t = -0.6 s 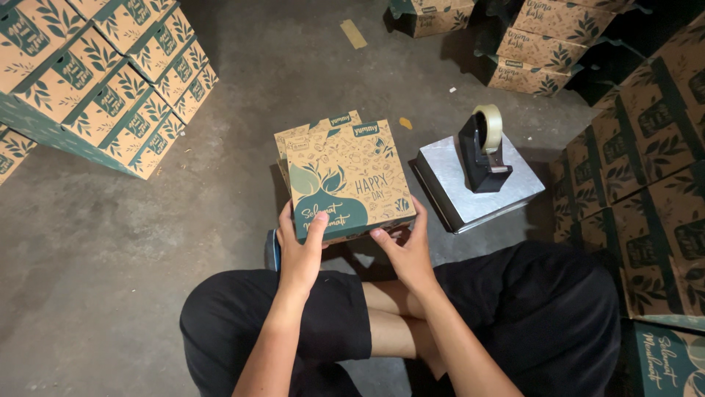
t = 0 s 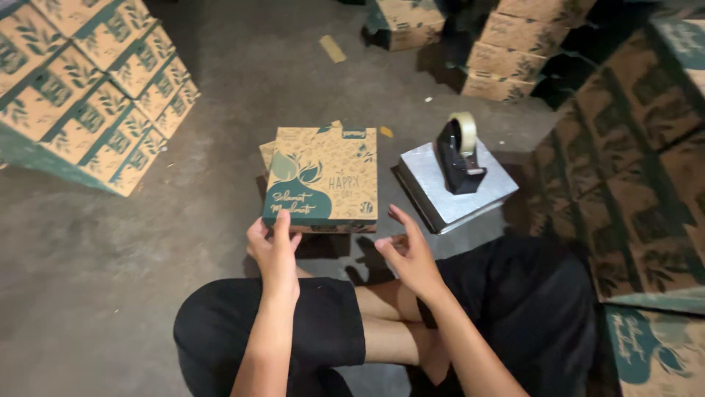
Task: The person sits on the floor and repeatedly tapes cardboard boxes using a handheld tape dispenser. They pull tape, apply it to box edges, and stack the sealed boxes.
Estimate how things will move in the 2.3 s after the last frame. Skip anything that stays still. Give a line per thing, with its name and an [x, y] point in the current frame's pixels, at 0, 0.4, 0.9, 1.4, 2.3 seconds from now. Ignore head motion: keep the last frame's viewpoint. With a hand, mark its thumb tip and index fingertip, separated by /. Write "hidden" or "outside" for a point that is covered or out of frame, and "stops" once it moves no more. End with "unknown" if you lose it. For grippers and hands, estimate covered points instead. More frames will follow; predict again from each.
brown and green printed cardboard box: [324, 178] [320, 180] [317, 180] [320, 180] [307, 186]
left hand: [281, 213]/[268, 212] [288, 211]/[255, 205] [294, 210]/[251, 213] [295, 215]/[278, 215] [467, 188]/[455, 156]
right hand: [379, 245]/[394, 208] [426, 300]/[451, 258] [459, 307]/[474, 276] [458, 297]/[464, 272] [467, 166]/[466, 174]

